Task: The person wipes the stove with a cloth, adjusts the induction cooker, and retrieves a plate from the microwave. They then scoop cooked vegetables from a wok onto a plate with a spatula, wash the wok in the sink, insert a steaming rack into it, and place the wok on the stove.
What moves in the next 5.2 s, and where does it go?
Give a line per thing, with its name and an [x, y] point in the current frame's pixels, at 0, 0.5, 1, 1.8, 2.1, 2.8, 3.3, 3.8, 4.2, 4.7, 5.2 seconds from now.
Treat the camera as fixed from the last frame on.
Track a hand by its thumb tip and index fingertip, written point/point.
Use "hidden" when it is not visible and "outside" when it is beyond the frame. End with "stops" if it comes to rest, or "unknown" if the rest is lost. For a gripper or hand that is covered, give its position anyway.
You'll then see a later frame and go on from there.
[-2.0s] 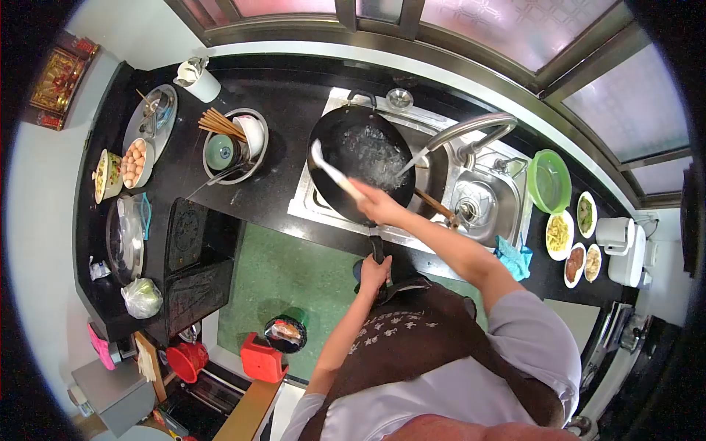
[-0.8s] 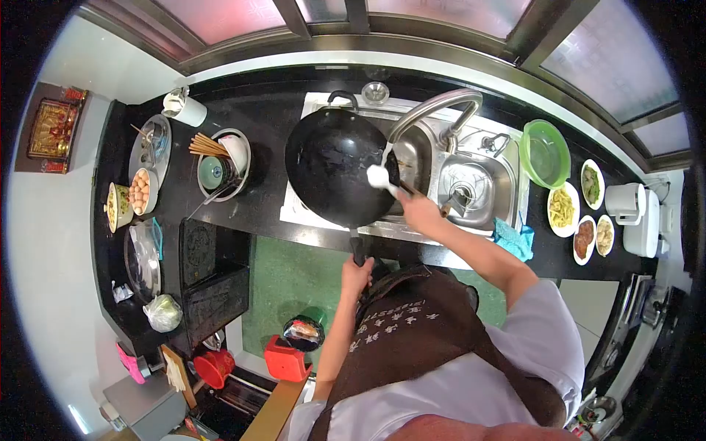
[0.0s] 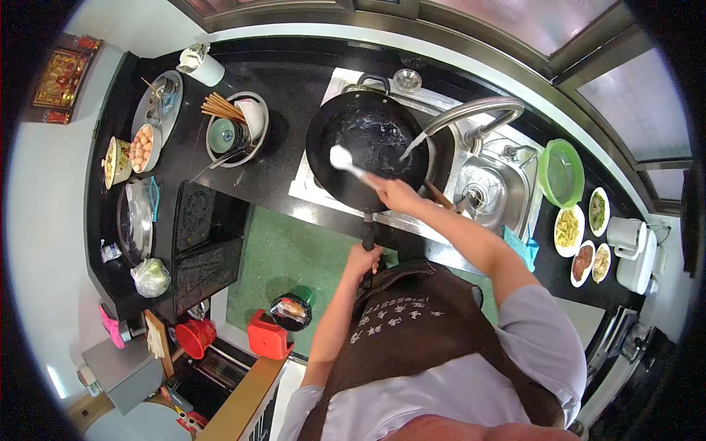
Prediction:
white dish brush: [356, 171] [350, 174] [339, 169] [329, 196] [379, 157] [405, 151] [404, 176] [347, 124] [382, 207] [347, 133] [410, 193]
left hand: [382, 249]/[378, 251] [387, 248]/[383, 251] [389, 248]/[384, 251] [390, 247]/[385, 250] [390, 248]/[385, 251] [386, 247]/[375, 243] [387, 245]/[374, 241] [388, 246]/[373, 238] [388, 245]/[372, 237] [387, 248]/[377, 245] [367, 244]/[355, 238]
right hand: [381, 191]/[370, 175] [384, 189]/[370, 175] [378, 189]/[367, 170] [390, 207]/[373, 189] [410, 177]/[399, 158] [427, 174]/[418, 152] [431, 203]/[424, 181] [349, 133]/[347, 136] [422, 225]/[420, 213] [351, 143]/[351, 147] [441, 204]/[439, 195]

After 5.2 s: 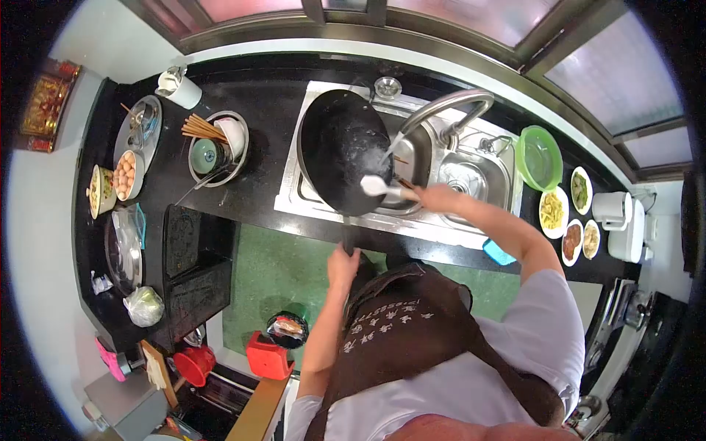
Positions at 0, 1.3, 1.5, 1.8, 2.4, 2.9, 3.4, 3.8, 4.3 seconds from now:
black wok: [345, 152] [374, 164] [391, 178] [395, 180] [340, 136] [351, 136] [377, 160] [381, 161] [391, 143]
white dish brush: [394, 191] [489, 213] [499, 202] stops
blue cloth: [498, 252] [498, 252] [510, 241] [505, 240] [507, 227] [502, 207] [463, 125] [437, 94] [459, 176]
left hand: [357, 249]/[344, 245] [334, 269]/[322, 271] [340, 280]/[328, 283] [351, 304]/[347, 299] [330, 259]/[323, 258] [343, 264]/[335, 267] [364, 299]/[357, 296] [361, 302]/[355, 298] [397, 267]/[391, 264]
right hand: [424, 202]/[422, 193] [462, 218]/[465, 212] [499, 232]/[503, 223] [505, 248]/[516, 231] [511, 235]/[521, 226] [505, 204]/[514, 196] [461, 128]/[470, 121] [443, 119]/[437, 111] [456, 189]/[453, 173]

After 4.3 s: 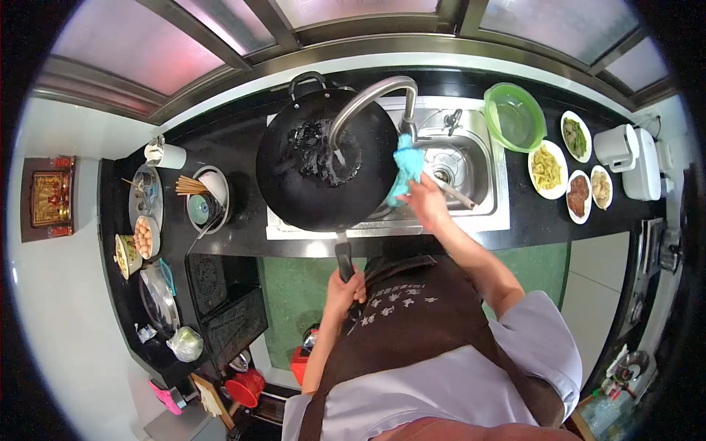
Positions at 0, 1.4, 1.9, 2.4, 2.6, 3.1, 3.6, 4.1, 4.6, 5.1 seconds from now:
black wok: [328, 161] [338, 163] [335, 170] [335, 175] [333, 178] [331, 180] [336, 186] stops
blue cloth: [406, 171] [510, 193] stops
round wire steaming rack: [447, 165] [440, 166] [454, 170] [369, 172] [346, 176] [329, 176] [336, 181] [341, 184] stops
left hand: [362, 274]/[356, 273] [366, 281]/[360, 281] [365, 281]/[359, 282] [367, 285]/[361, 284] [368, 286]/[362, 285] [368, 288]/[362, 288] [370, 299]/[364, 299] [371, 298]/[364, 296] stops
right hand: [410, 183]/[404, 168] [457, 161]/[456, 162] [493, 164]/[492, 165] [401, 151]/[392, 157] [368, 156]/[362, 161] [386, 153]/[384, 148] [367, 153]/[353, 146] [376, 156]/[368, 151] [440, 158]/[434, 154] [440, 180]/[435, 174]

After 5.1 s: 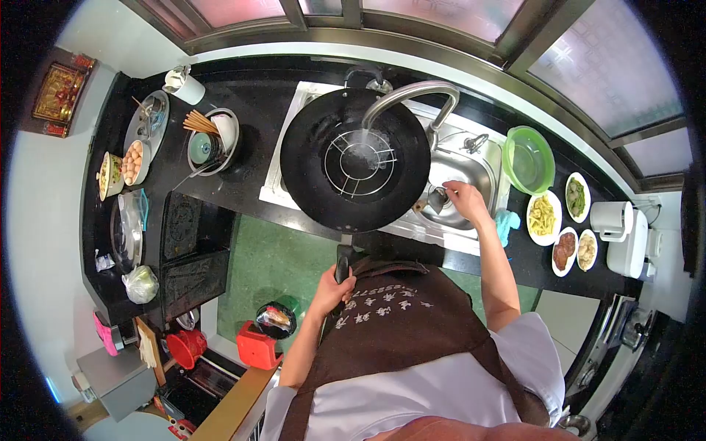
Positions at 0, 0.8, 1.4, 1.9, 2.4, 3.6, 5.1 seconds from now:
black wok: [355, 161] [353, 161] [351, 169] [371, 234] [484, 333] [590, 386] [598, 379]
left hand: [355, 279]/[349, 276] [358, 279]/[352, 277] [356, 288]/[351, 287] [334, 339]/[331, 336] [370, 396]/[368, 389] [575, 392]/[576, 390] [586, 388]/[586, 386]
right hand: [450, 191]/[446, 185] [442, 184]/[441, 179] [445, 148]/[443, 148] [444, 277]/[443, 275] [474, 385]/[474, 379] [544, 429]/[545, 426] [593, 398]/[595, 395]

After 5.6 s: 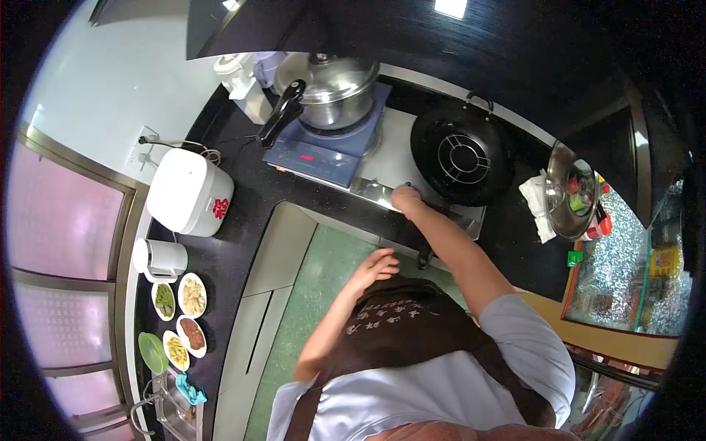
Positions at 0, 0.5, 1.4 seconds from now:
left hand: [387, 257]/[391, 250] [298, 297]/[302, 293] [296, 300]/[300, 293]

